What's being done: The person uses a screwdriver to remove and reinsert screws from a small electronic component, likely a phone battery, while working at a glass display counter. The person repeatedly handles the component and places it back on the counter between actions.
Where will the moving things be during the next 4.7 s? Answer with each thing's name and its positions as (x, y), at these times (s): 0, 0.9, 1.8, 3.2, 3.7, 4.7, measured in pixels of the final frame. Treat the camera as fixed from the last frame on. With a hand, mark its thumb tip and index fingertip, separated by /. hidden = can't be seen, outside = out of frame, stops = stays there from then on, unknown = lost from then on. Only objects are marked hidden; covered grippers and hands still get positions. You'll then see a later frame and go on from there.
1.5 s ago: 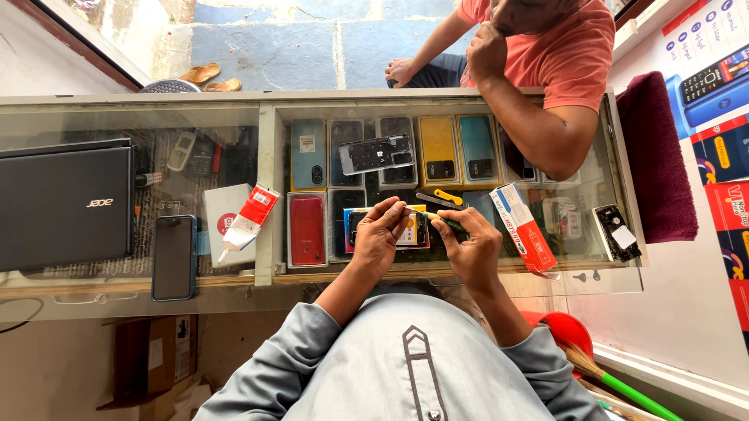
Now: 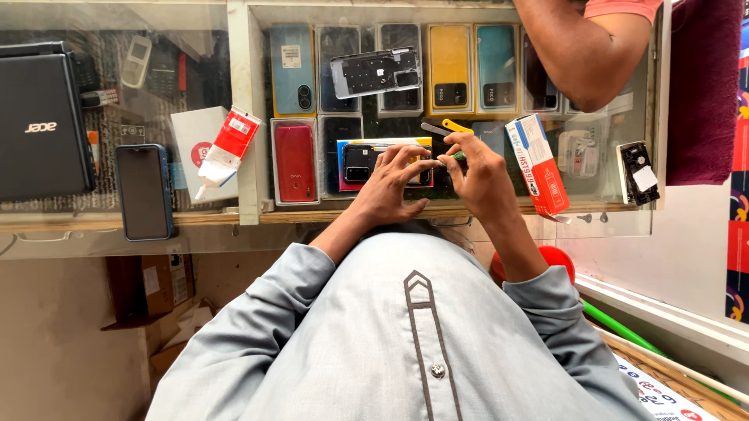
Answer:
left hand: (423, 204)/(436, 163) (401, 119)/(399, 117) (391, 64)/(384, 66) (408, 157)/(412, 152) (397, 144)/(402, 140) (413, 155)/(417, 149)
right hand: (442, 156)/(449, 138) (434, 159)/(449, 154) (431, 168)/(447, 162) (438, 160)/(447, 154) (443, 159)/(449, 148) (456, 162)/(460, 152)

